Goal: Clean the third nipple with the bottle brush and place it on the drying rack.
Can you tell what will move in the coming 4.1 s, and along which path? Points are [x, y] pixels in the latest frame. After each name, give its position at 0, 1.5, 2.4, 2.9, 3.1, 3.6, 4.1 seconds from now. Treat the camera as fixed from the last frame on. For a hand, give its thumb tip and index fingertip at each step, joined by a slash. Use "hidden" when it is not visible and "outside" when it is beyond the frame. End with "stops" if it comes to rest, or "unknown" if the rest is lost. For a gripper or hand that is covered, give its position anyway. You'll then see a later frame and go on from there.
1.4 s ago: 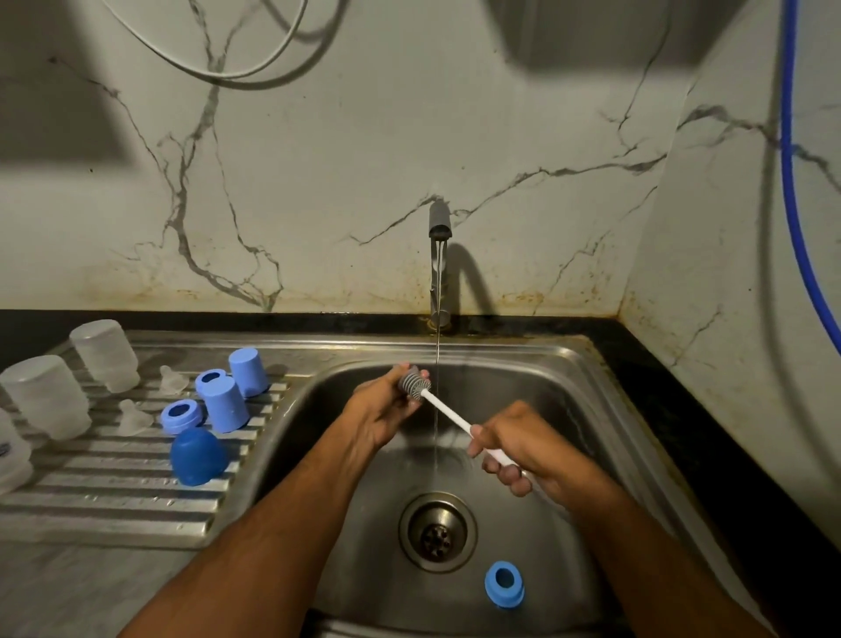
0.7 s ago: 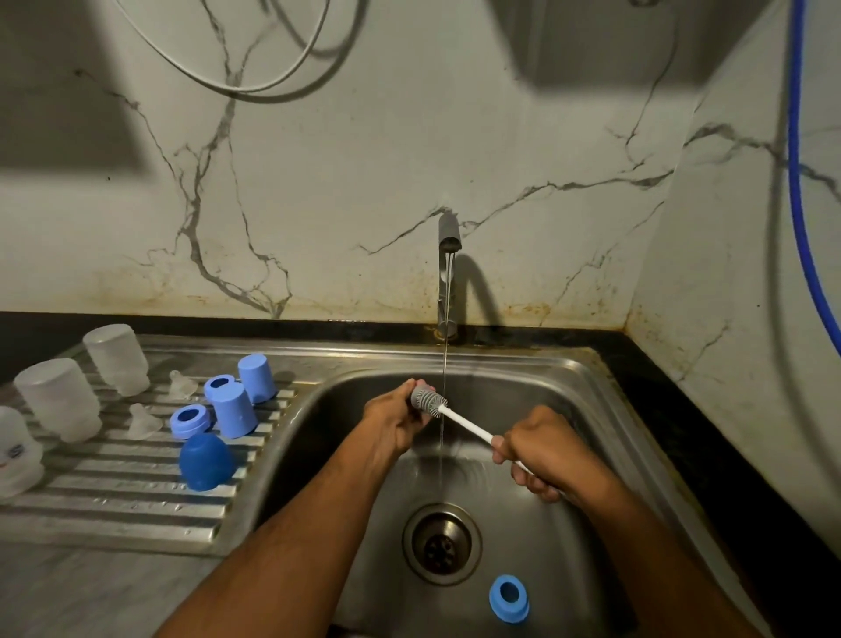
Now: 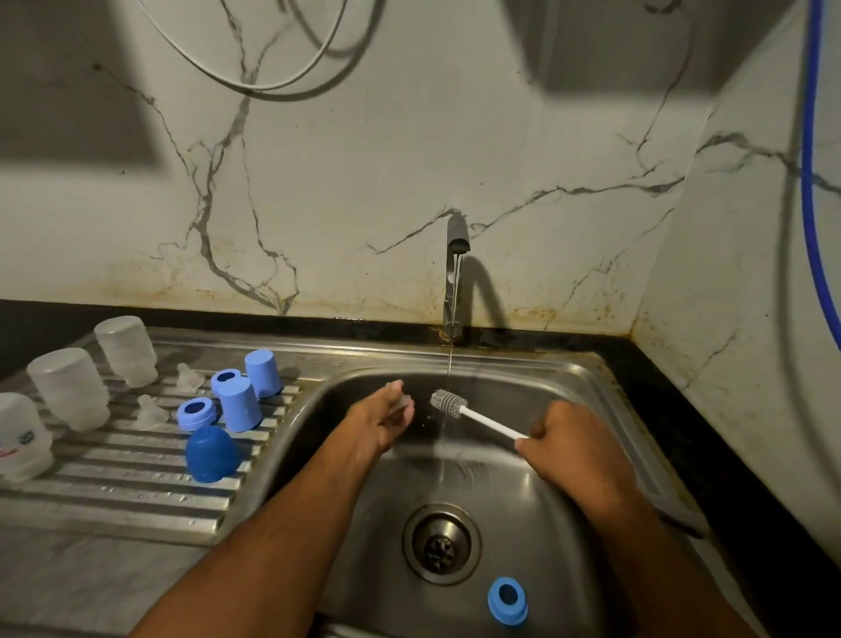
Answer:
white and grey bottle brush: [505, 430] [477, 438] [469, 432] [481, 428] [468, 434] [472, 430] [467, 436]
clear bottle nipple: [402, 401] [413, 402] [417, 403] [419, 404] [417, 409] stops
left hand: [403, 389]/[407, 387] [408, 406]/[405, 389] [431, 408]/[426, 403] [413, 407]/[424, 391] [413, 416]/[416, 394] [424, 412]/[430, 399] [417, 409]/[424, 393]
right hand: [522, 436]/[532, 452] [482, 444]/[497, 465] [475, 439]/[484, 444] [489, 435]/[502, 459] [471, 439]/[485, 458] [475, 437]/[488, 450] [471, 442]/[480, 458]

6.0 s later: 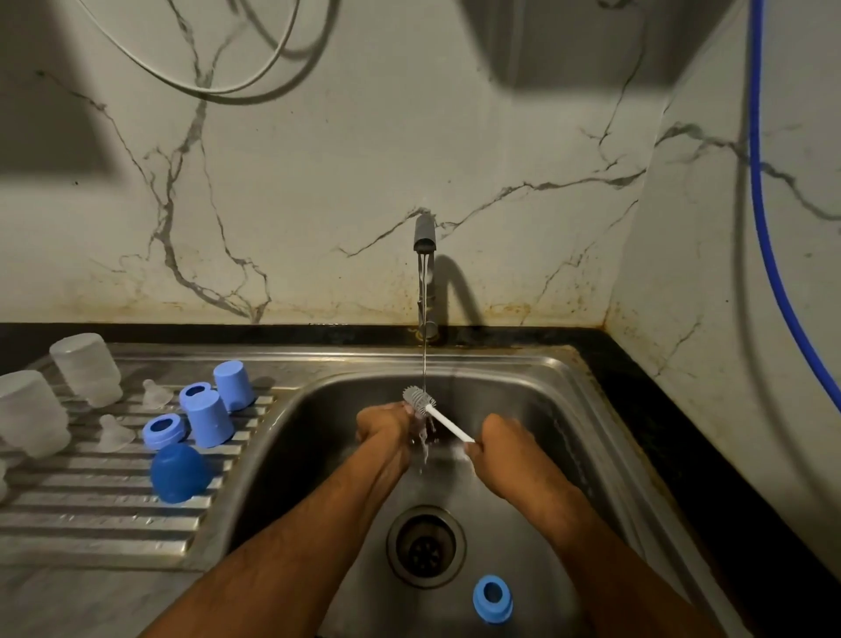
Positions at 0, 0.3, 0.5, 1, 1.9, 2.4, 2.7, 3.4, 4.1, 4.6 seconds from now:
white and grey bottle brush: [460, 433] [460, 438] [485, 437] [483, 437] [485, 437] [484, 439] [479, 443] [464, 440] [304, 427] [100, 455]
clear bottle nipple: hidden [401, 416] [405, 420] [422, 417] [429, 424] [424, 419] [419, 421] [397, 401] [204, 384] [71, 460]
right hand: [466, 439]/[476, 448] [466, 443]/[482, 457] [495, 445]/[506, 462] [492, 445]/[501, 465] [496, 444]/[502, 464] [493, 446]/[501, 467] [489, 449]/[498, 469] [474, 449]/[487, 471] [320, 442]/[334, 484] [130, 464]/[144, 500]

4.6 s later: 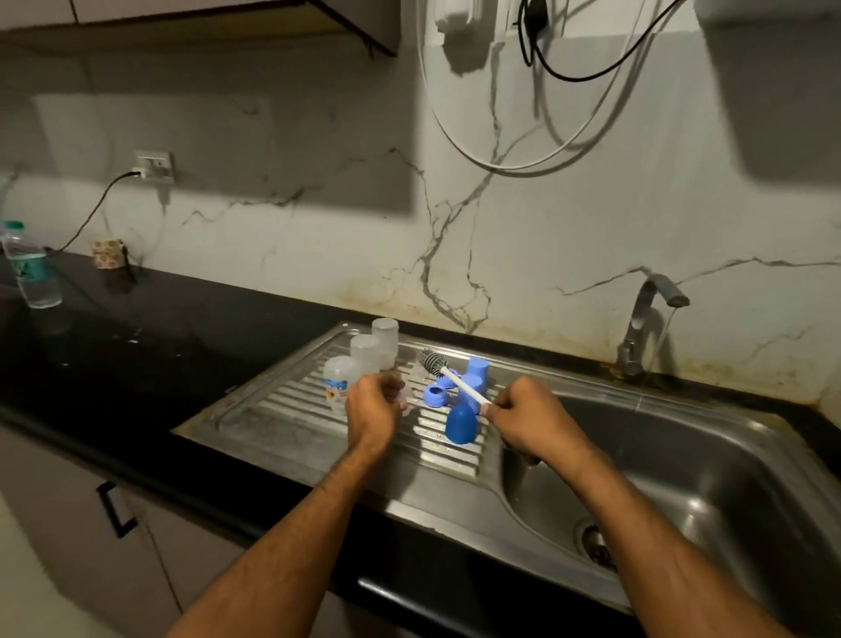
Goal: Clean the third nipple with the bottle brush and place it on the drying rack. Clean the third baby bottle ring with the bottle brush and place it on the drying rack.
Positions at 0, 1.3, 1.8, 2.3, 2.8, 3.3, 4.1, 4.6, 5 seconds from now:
white and grey bottle brush: [474, 395] [516, 395] [679, 435] [738, 480] [732, 489] [731, 489] [691, 452] [695, 467] [686, 450]
clear bottle nipple: [401, 397] hidden [389, 412] stops
light blue bottle ring: [691, 607] [691, 607] [691, 607] [691, 607] [695, 609] [695, 595] [622, 449] [605, 433] [607, 432]
left hand: [404, 404]/[402, 385] [432, 380]/[429, 360] [567, 418]/[568, 400] [642, 501]/[647, 494] [673, 612]/[684, 583] [674, 602]/[687, 583] [613, 445]/[620, 447] [592, 425]/[600, 431] [593, 419]/[602, 429]
right hand: [486, 404]/[502, 428] [527, 406]/[538, 428] [689, 450]/[713, 480] [748, 492]/[772, 527] [744, 500]/[766, 534] [743, 500]/[765, 530] [702, 460]/[723, 488] [705, 468]/[720, 481] [701, 447]/[709, 458]

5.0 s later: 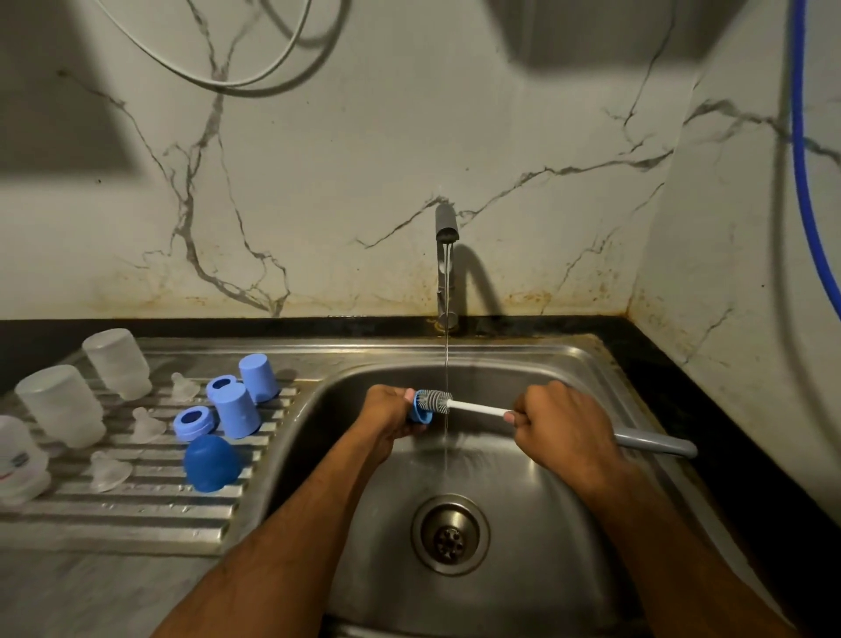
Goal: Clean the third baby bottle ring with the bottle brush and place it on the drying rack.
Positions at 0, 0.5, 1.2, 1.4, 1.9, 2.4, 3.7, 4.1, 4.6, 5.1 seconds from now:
light blue bottle ring: [420, 406] [421, 398] [419, 395] [426, 394] [418, 393] [418, 389] [431, 398] [408, 391] [423, 398] [427, 402]
left hand: [411, 391]/[421, 401] [413, 384]/[421, 386] [411, 384]/[422, 382] [417, 384]/[428, 383] [410, 382]/[420, 380] [414, 385]/[421, 381] [422, 402]/[428, 382] [411, 391]/[418, 378] [420, 396]/[434, 386] [422, 395]/[431, 386]
right hand: [505, 404]/[517, 413] [506, 395]/[517, 407] [509, 403]/[517, 410] [514, 410]/[524, 419] [507, 417]/[523, 431] [518, 413]/[532, 430] [490, 407]/[507, 419] [490, 419]/[510, 433] [496, 415]/[512, 423] [493, 415]/[508, 425]

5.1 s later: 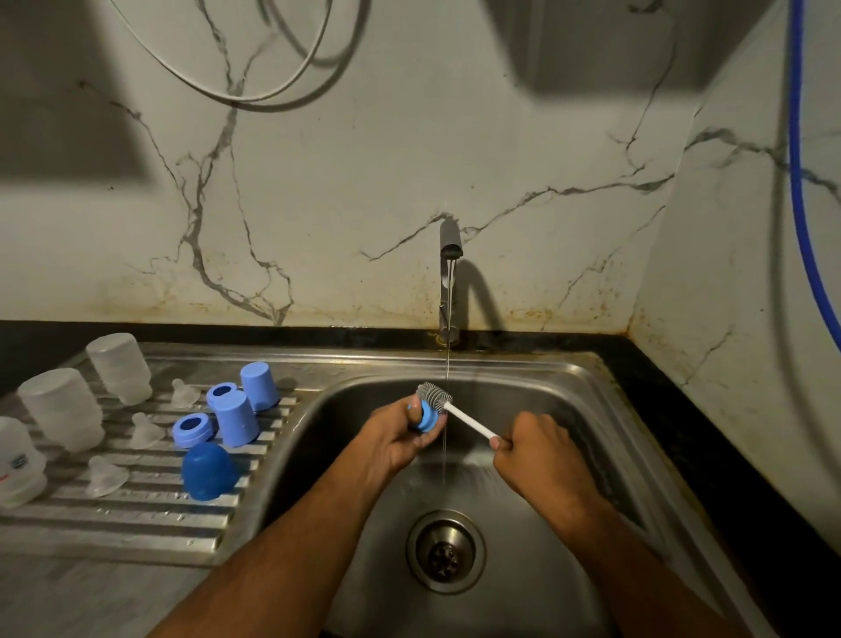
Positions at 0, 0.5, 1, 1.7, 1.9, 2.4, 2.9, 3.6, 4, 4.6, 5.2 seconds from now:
white and grey bottle brush: [482, 430] [484, 429] [484, 433] [507, 431] [487, 440] [482, 434] [484, 431] [483, 434] [482, 434] [510, 425] [496, 423]
light blue bottle ring: [426, 416] [430, 417] [429, 423] [414, 421] [420, 419] [415, 413] [423, 412] [419, 415] [420, 414] [405, 404] [442, 404]
left hand: [421, 408]/[430, 400] [428, 412]/[439, 404] [428, 413]/[441, 408] [400, 424]/[415, 410] [408, 417]/[420, 409] [407, 422]/[422, 410] [416, 418]/[429, 412] [407, 419]/[419, 414] [411, 417]/[422, 413] [407, 394]/[412, 393] [443, 395]/[448, 405]
right hand: [492, 431]/[507, 441] [494, 433]/[514, 445] [495, 436]/[515, 445] [520, 436]/[538, 457] [496, 442]/[516, 457] [496, 433]/[509, 442] [495, 433]/[508, 444] [493, 437]/[507, 448] [494, 436]/[512, 449] [520, 437]/[541, 463] [505, 434]/[515, 435]

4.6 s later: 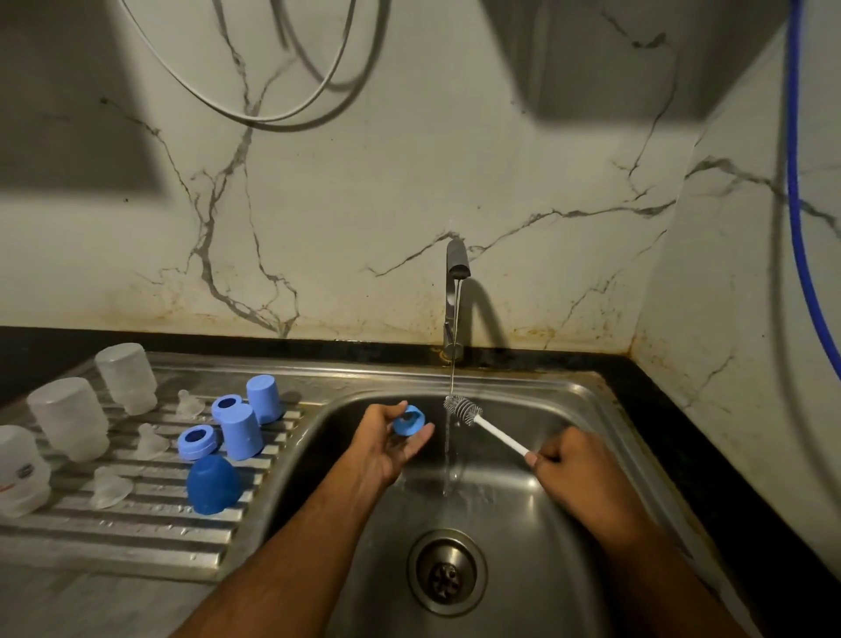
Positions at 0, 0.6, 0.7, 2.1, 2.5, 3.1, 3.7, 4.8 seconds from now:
white and grey bottle brush: [514, 445] [500, 443] [496, 439] [501, 446] [518, 450] [501, 457] stops
light blue bottle ring: [409, 421] [446, 421] [448, 418] [411, 407] [416, 417] [428, 423] stops
left hand: [411, 410]/[416, 410] [447, 413]/[451, 423] [451, 409]/[455, 421] [417, 400]/[418, 410] [428, 435]/[423, 412] [424, 424]/[431, 417] [434, 424]/[440, 418] [437, 428]/[442, 424]
right hand: [524, 457]/[545, 484] [509, 453]/[519, 455] [504, 451]/[514, 453] [516, 450]/[529, 467] [528, 459]/[544, 468] [512, 465]/[532, 479] [520, 458]/[524, 453] [516, 464]/[521, 472]

